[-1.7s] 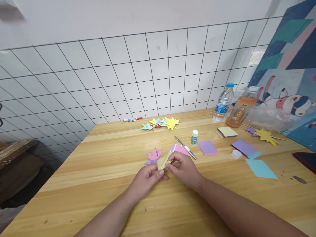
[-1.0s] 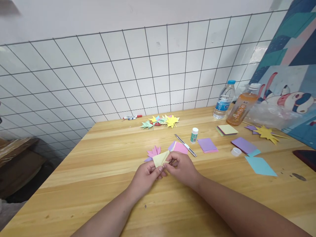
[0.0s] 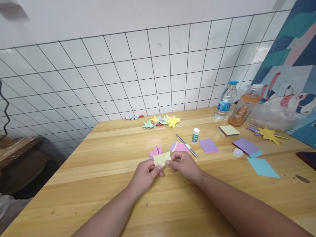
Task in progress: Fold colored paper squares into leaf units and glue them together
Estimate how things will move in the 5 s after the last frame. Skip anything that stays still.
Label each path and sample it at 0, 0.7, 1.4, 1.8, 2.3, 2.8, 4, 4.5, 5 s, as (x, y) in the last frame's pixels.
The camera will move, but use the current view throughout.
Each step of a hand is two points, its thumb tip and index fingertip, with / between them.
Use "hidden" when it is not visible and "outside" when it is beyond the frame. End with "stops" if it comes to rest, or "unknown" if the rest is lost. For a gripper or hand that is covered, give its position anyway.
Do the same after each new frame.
pale yellow folded paper: (162, 159) (166, 158) (166, 157) (167, 155) (167, 158) (169, 161) (169, 163) (170, 168) (170, 170)
left hand: (164, 166)/(163, 170) (162, 164)/(162, 170) (163, 164)/(161, 165) (164, 165)/(163, 167) (163, 163)/(162, 165) (165, 167)/(163, 171) (164, 167)/(164, 172) (163, 166)/(162, 172) (167, 172)/(165, 172)
right hand: (165, 162)/(172, 164) (167, 161)/(169, 159) (168, 158)/(169, 158) (169, 157)/(170, 157) (168, 157)/(171, 157) (166, 165)/(168, 167) (170, 163)/(169, 163) (168, 163)/(164, 163) (172, 165)/(165, 167)

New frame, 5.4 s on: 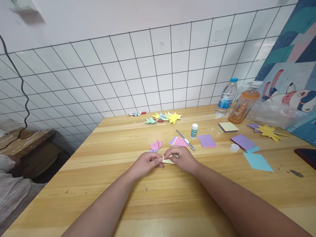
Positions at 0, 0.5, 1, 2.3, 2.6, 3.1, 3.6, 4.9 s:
pale yellow folded paper: (168, 161) (168, 158) (168, 160) (169, 160) (166, 153) (165, 156) (165, 162) (166, 162)
left hand: (163, 159)/(164, 164) (161, 156)/(164, 164) (163, 158)/(162, 165) (161, 160)/(162, 163) (161, 156)/(161, 160) (163, 157)/(162, 161) (163, 156)/(162, 160) (161, 152)/(164, 160)
right hand: (172, 157)/(164, 159) (172, 155)/(166, 157) (173, 156)/(165, 154) (168, 155)/(167, 159) (167, 154)/(166, 153) (166, 154)/(167, 154) (165, 157)/(165, 155) (168, 156)/(168, 155)

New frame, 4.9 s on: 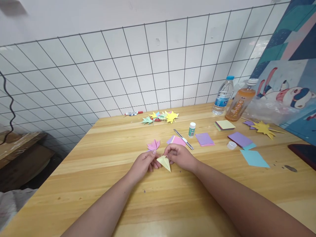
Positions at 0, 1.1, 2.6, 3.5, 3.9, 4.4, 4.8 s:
pale yellow folded paper: (164, 162) (166, 165) (162, 151) (163, 154) (166, 160) (165, 158) (164, 156)
left hand: (159, 152)/(161, 161) (164, 159)/(163, 164) (160, 154)/(160, 158) (161, 155)/(159, 162) (161, 160)/(160, 167) (160, 159)/(160, 165) (163, 159)/(162, 158)
right hand: (166, 156)/(166, 155) (163, 157)/(164, 158) (166, 154)/(162, 150) (172, 154)/(164, 140) (166, 155)/(164, 150) (165, 154)/(166, 157) (164, 152)/(166, 155)

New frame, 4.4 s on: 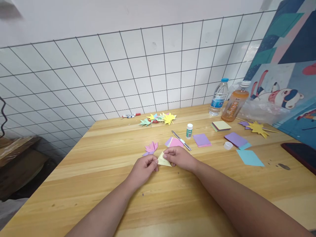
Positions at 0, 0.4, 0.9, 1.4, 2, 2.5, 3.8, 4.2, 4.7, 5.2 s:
left hand: (158, 161)/(158, 167) (161, 161)/(160, 159) (157, 160)/(158, 153) (157, 161)/(158, 151) (155, 155)/(157, 155) (158, 156)/(156, 160) (161, 162)/(159, 164) (161, 163)/(158, 165) (161, 164)/(159, 166) (160, 162)/(159, 165)

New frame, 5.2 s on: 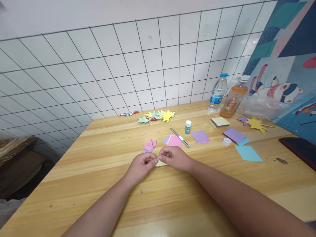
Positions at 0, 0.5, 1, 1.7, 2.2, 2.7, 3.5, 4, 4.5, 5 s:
pale yellow folded paper: (160, 163) (162, 165) (160, 163) (156, 151) (156, 149) (157, 149) (159, 157) (157, 154) (154, 153) (152, 154)
left hand: (159, 160)/(157, 163) (160, 162)/(159, 166) (159, 161)/(159, 165) (154, 155)/(154, 159) (155, 155)/(156, 160) (158, 156)/(159, 159) (157, 157)/(158, 159) (157, 157)/(158, 156) (155, 155)/(155, 153) (155, 156)/(156, 156)
right hand: (160, 158)/(159, 158) (160, 159)/(161, 162) (160, 159)/(161, 161) (161, 159)/(153, 157) (157, 158)/(156, 158) (159, 154)/(161, 149) (159, 156)/(160, 153) (163, 157)/(160, 155) (165, 157)/(156, 158) (160, 159)/(157, 159)

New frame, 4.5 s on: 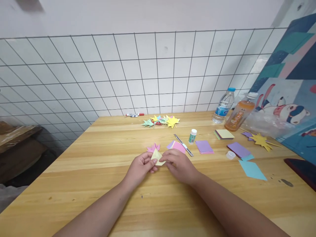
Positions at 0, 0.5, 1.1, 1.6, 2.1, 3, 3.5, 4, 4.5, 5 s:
left hand: (159, 159)/(158, 158) (159, 160)/(159, 161) (159, 161)/(160, 160) (159, 161)/(159, 158) (160, 163)/(158, 160) (160, 166)/(160, 159) (162, 166)/(162, 161) (162, 166)/(161, 161) (161, 166)/(161, 166) (162, 166)/(160, 168)
right hand: (168, 163)/(159, 162) (163, 164)/(161, 164) (161, 165)/(161, 159) (160, 166)/(163, 160) (161, 163)/(158, 162) (163, 163)/(160, 162) (161, 164)/(161, 165) (161, 164)/(164, 165) (161, 165)/(162, 159) (161, 165)/(166, 165)

